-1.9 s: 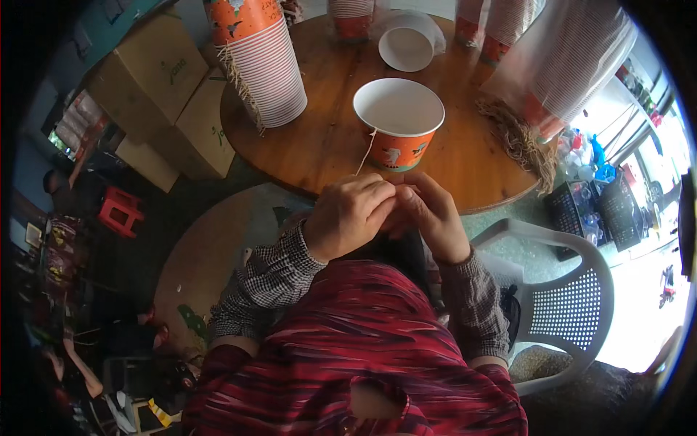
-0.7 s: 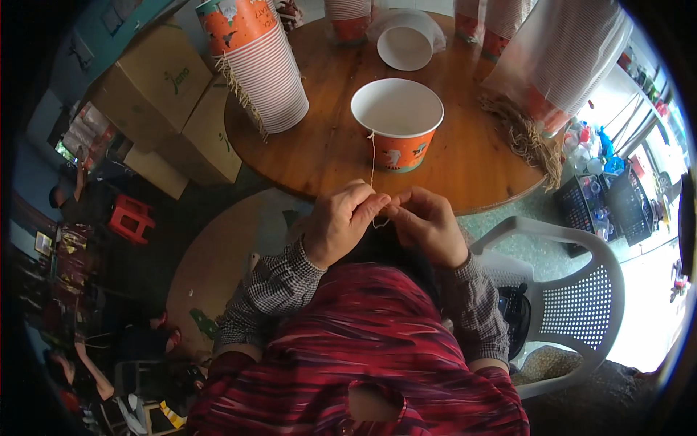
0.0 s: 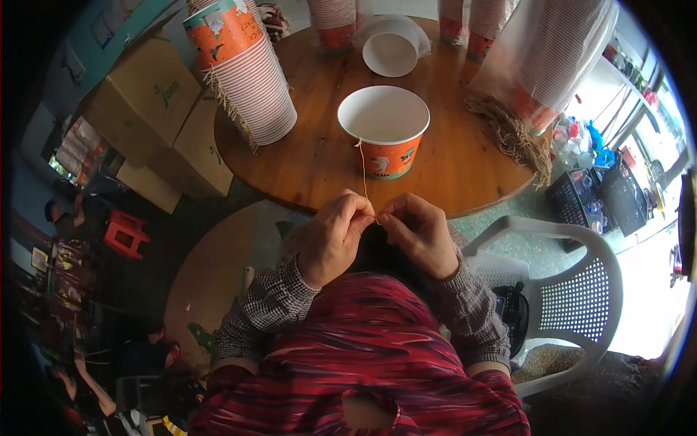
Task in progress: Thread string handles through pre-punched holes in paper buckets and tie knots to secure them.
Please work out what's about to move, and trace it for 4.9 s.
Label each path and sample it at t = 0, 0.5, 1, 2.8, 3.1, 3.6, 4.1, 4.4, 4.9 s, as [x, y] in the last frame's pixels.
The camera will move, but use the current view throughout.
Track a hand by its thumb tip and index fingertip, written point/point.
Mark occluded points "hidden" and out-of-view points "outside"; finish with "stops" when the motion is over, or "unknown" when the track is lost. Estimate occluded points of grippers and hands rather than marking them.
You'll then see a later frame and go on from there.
orange paper bucket: [384, 131] [384, 131] [382, 122] [359, 125] [361, 124] [361, 126] [361, 125] [358, 127] [354, 127]
tan twine string: [365, 185] [331, 202] [359, 111] [376, 116] [380, 118] [381, 117] [380, 116] [380, 127] [378, 134]
left hand: [371, 214]/[368, 208] [276, 203]/[272, 197] [413, 178]/[422, 149] [365, 138]/[376, 127] [365, 135]/[377, 124] [366, 134]/[376, 126] [366, 135]/[376, 126] [368, 134]/[381, 118] [362, 134]/[372, 124]
right hand: [386, 217]/[388, 214] [291, 168]/[286, 165] [409, 81]/[407, 84] [359, 188]/[361, 188] [359, 182]/[360, 182] [357, 184]/[357, 181] [362, 181]/[358, 174] [368, 183]/[369, 182] [383, 157]/[385, 158]

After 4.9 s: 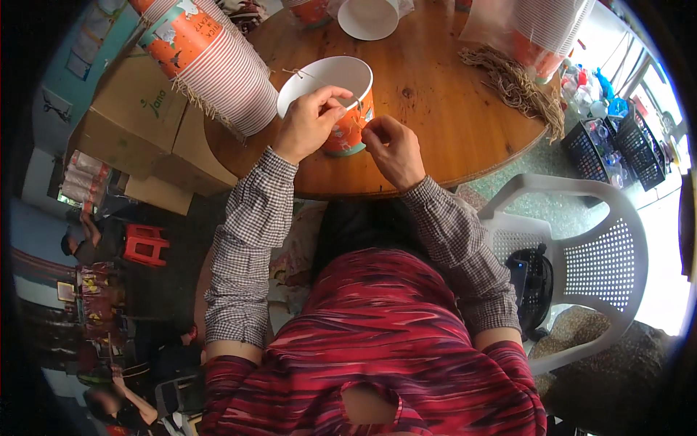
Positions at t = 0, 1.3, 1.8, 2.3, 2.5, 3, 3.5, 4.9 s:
orange paper bucket: [330, 104] [330, 101] [330, 101] [332, 100] [333, 98] [321, 118] stops
tan twine string: [358, 106] [343, 93] [339, 86] [340, 89] [344, 91] [341, 115] [340, 102] [334, 112]
left hand: [341, 109]/[349, 96] [344, 114]/[352, 89] [347, 115]/[358, 91] [343, 106]/[349, 94] [349, 109]/[358, 98] [341, 116]/[348, 108] [333, 113]/[338, 102] [341, 125]/[334, 115]
right hand: [368, 130]/[371, 130] [374, 122]/[369, 125] [366, 120]/[364, 124] [362, 124]/[367, 120] [366, 129]/[368, 117] [368, 134]/[365, 122] [365, 101]/[359, 92] [340, 109]/[347, 109]

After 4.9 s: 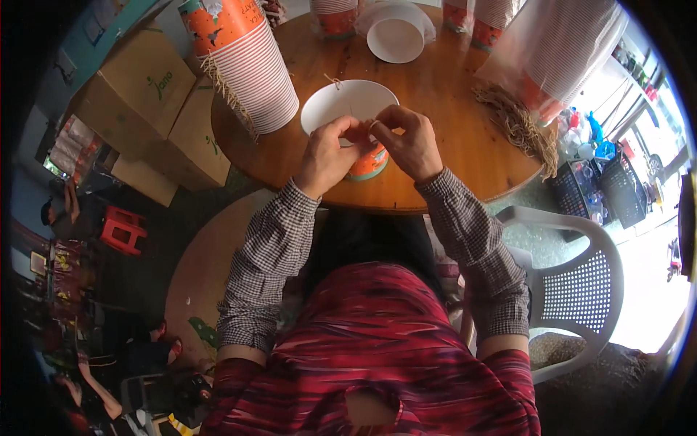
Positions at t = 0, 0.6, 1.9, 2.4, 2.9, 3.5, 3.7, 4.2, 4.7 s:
orange paper bucket: [352, 125] [364, 131] [373, 132] [382, 130] [395, 130] [397, 131] [398, 127] [393, 126] [389, 128]
tan twine string: [368, 126] [373, 121] [386, 126] [380, 118] [391, 115] [404, 107] [411, 109] [410, 111] [405, 112]
left hand: [373, 140]/[367, 129] [362, 118]/[365, 118] [376, 135]/[378, 130] [373, 115]/[372, 119] [366, 119]/[378, 118] [373, 125]/[380, 127] [376, 124]/[381, 126] [372, 128]/[373, 128] [371, 129]/[371, 124]
right hand: [377, 125]/[381, 126] [384, 119]/[386, 111] [408, 115]/[411, 114] [405, 134]/[410, 128] [391, 137]/[391, 127] [390, 123]/[383, 115] [391, 132]/[390, 123] [387, 137]/[387, 135] [386, 144]/[390, 138]

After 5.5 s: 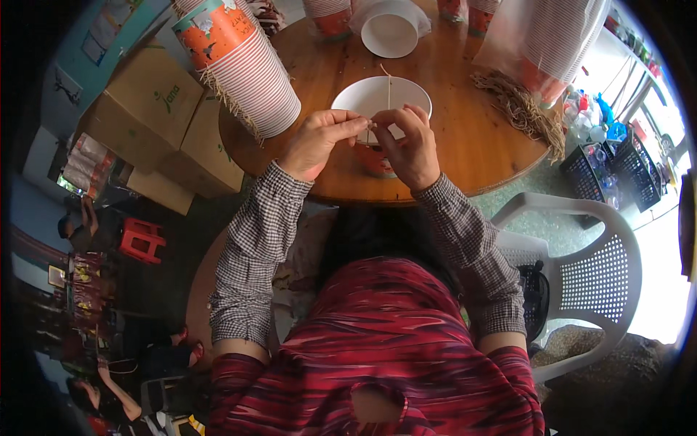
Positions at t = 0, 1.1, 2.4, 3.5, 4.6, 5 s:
orange paper bucket: [381, 123] [386, 124] [373, 127] [384, 130] [385, 118] [385, 86]
tan twine string: [389, 107] [391, 103] [377, 120] [405, 114] [393, 73] [375, 87]
left hand: [361, 119]/[372, 124] [369, 125]/[376, 122] [367, 146]/[364, 143] [374, 144]/[368, 144] [396, 143]/[396, 133] [343, 92]/[333, 94]
right hand: [375, 132]/[378, 121] [383, 126]/[384, 120] [389, 111]/[386, 109] [438, 61]/[443, 56] [443, 145]/[440, 143] [408, 138]/[410, 126]

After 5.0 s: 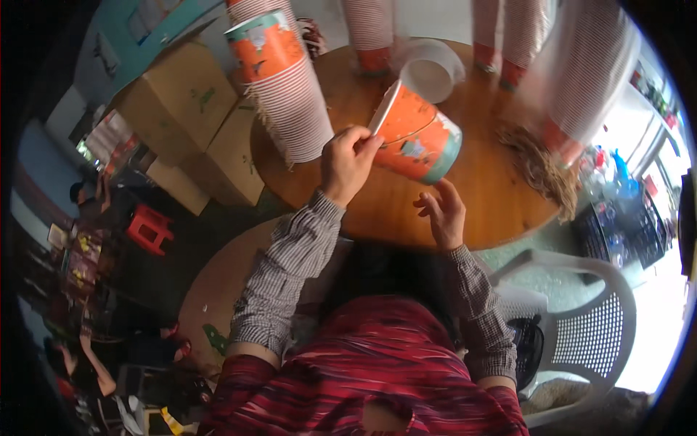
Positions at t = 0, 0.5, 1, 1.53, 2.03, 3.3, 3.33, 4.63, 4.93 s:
orange paper bucket: [416, 134] [365, 28] [257, 27] [262, 46] stops
tan twine string: [408, 135] [317, 92] [253, 72] [254, 84] hidden hidden hidden hidden hidden
bundle of twine strings: [541, 168] [541, 168] [541, 168] [541, 168] [541, 168] [541, 168] [541, 168] [557, 183] [527, 155]
left hand: [378, 135]/[368, 136] [335, 141]/[332, 129] [349, 205]/[351, 199] [350, 208]/[352, 200] [341, 205]/[343, 200] [381, 35]/[378, 89] [383, 37]/[382, 91] [437, 120]/[440, 141] [431, 118]/[437, 134]
right hand: [430, 186]/[434, 174] [398, 41]/[400, 46] outside [251, 22]/[259, 15] [365, 80]/[361, 77] [520, 137]/[521, 134] [521, 137]/[523, 134] [521, 134]/[522, 132] [465, 120]/[466, 119]

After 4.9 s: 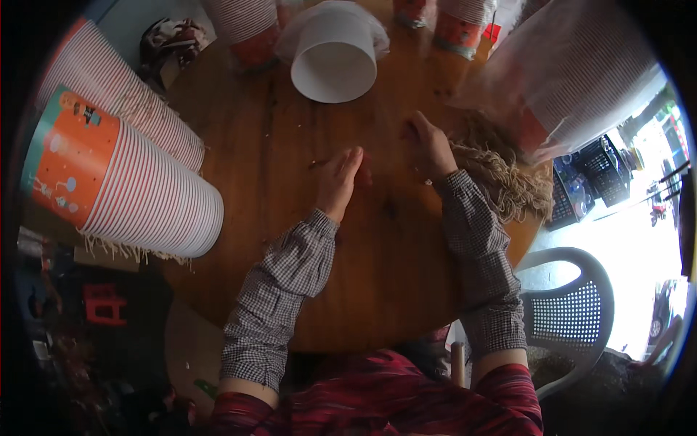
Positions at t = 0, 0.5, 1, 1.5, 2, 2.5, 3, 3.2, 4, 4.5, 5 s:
tan twine string: hidden hidden [382, 138] [397, 137] [405, 136] [344, 122] [350, 122] [350, 110] [389, 62] [376, 100] [390, 136]
orange paper bucket: [333, 70] [333, 70] [333, 70] [333, 70] [333, 70] [333, 70] [333, 70] [333, 70] [337, 70] [313, 108] [267, 130]
bundle of twine strings: [505, 177] [485, 176] [498, 168] stops
left hand: [357, 143]/[368, 161] [358, 147]/[359, 156] [335, 141]/[339, 155] [353, 157]/[353, 156] [348, 148]/[348, 141] [330, 105]/[339, 128] [341, 119]/[337, 121] [334, 113]/[329, 108] [308, 90]/[300, 93] [279, 135]/[271, 135] [316, 158]/[286, 135]
right hand: [408, 128]/[408, 126] [390, 152]/[398, 145] [426, 125]/[421, 112] [366, 162]/[369, 161] [369, 147]/[370, 145] [355, 119]/[354, 119] [358, 124]/[356, 119] [366, 112]/[366, 107] [392, 64]/[386, 67] [380, 106]/[376, 110] [347, 157]/[343, 158]

